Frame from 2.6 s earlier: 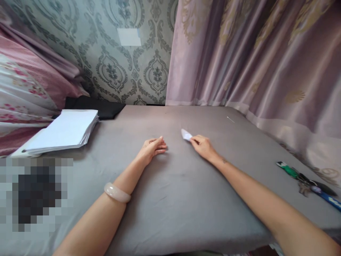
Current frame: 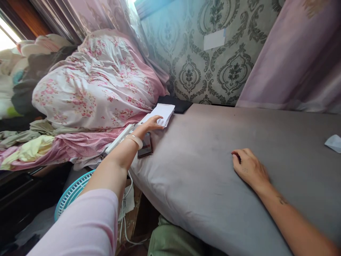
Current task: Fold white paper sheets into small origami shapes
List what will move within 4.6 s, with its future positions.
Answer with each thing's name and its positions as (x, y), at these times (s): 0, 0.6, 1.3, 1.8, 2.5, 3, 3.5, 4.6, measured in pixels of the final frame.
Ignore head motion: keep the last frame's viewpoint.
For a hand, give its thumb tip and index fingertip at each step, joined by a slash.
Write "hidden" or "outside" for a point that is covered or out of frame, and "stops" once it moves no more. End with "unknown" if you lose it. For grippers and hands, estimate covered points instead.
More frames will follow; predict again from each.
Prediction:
white paper sheet: (163, 113) (163, 113) (162, 112) (162, 111) (163, 111) (222, 110) (237, 153) (242, 147)
right hand: (235, 155)/(232, 154) (235, 155)/(232, 154) (235, 154)/(233, 154) (235, 155)/(233, 154) (236, 155)/(232, 154) (241, 149)/(239, 146) (248, 163)/(249, 161) (255, 160)/(262, 171)

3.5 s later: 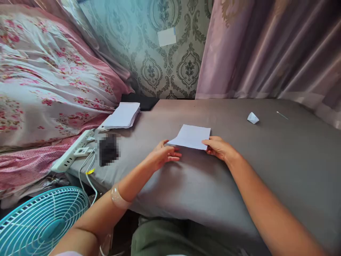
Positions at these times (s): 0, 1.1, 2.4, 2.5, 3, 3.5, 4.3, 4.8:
white paper sheet: (191, 137) (196, 132) (193, 136) (193, 140) (195, 140) (196, 137) stops
left hand: (176, 152)/(170, 140) (185, 136)/(179, 140) (183, 133)/(184, 134) (181, 136)/(182, 133) (182, 143)/(187, 143) (186, 140)/(185, 143) (186, 138)/(183, 142) (186, 138)/(184, 136)
right hand: (201, 144)/(202, 142) (206, 140)/(212, 147) (202, 134)/(205, 132) (202, 138)/(205, 133) (203, 139)/(201, 141) (205, 142)/(205, 144) (203, 138)/(207, 144) (203, 139)/(208, 144)

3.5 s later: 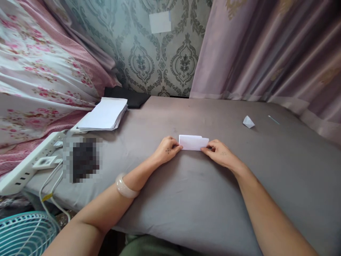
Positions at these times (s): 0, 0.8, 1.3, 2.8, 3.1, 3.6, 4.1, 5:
white paper sheet: (193, 143) (191, 142) (190, 142) (193, 139) (187, 128) (188, 138) (189, 128) (184, 138)
left hand: (182, 147)/(180, 150) (182, 144)/(178, 148) (181, 144)/(180, 141) (182, 141)/(181, 141) (176, 131)/(172, 132) (176, 131)/(175, 134) (181, 136)/(179, 136) (179, 151)/(179, 151)
right hand: (203, 149)/(202, 151) (200, 144)/(203, 150) (200, 145)/(205, 151) (204, 141)/(205, 139) (204, 135)/(203, 133) (199, 139)/(198, 142) (204, 137)/(203, 134) (194, 152)/(192, 153)

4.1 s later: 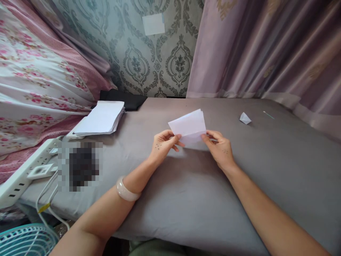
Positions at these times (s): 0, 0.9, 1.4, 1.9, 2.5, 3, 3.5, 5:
white paper sheet: (189, 127) (184, 138) (183, 137) (183, 138) (183, 138) (186, 139) stops
left hand: (181, 135)/(180, 136) (180, 151)/(180, 151) (178, 146)/(177, 149) (178, 146)/(176, 149) (178, 146)/(175, 144) (178, 146)/(185, 146) (177, 142)/(171, 135) (184, 151)/(184, 153)
right hand: (204, 135)/(203, 132) (195, 150)/(193, 152) (195, 143)/(197, 150) (195, 143)/(198, 149) (194, 144)/(197, 148) (199, 146)/(198, 144) (181, 157)/(183, 149) (195, 153)/(184, 153)

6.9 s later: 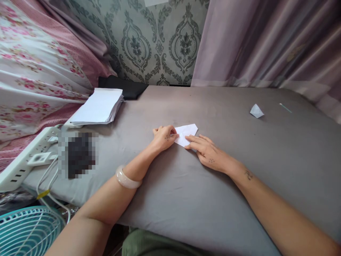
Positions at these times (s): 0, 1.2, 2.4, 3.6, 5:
left hand: (178, 135)/(176, 136) (179, 133)/(172, 128) (183, 141)/(187, 143) (186, 148)/(184, 149) (173, 135)/(174, 134)
right hand: (200, 150)/(184, 149) (197, 151)/(183, 150) (185, 157)/(182, 156) (190, 130)/(183, 128) (197, 137)/(194, 136)

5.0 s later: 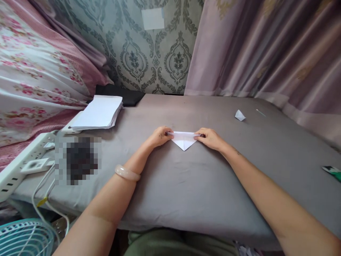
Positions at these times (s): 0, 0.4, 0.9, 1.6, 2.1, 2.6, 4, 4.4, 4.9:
left hand: (173, 137)/(174, 136) (174, 137)/(173, 137) (172, 136)/(174, 138) (168, 141)/(173, 140) (179, 144)/(179, 138) (177, 142)/(172, 143) (177, 132)/(175, 132) (178, 136)/(175, 137) (174, 134)/(173, 137)
right hand: (194, 138)/(191, 138) (196, 138)/(193, 138) (200, 139)/(192, 139) (193, 141)/(191, 138) (180, 145)/(184, 135) (189, 144)/(194, 140) (198, 136)/(197, 126) (202, 137)/(198, 134) (203, 135)/(198, 138)

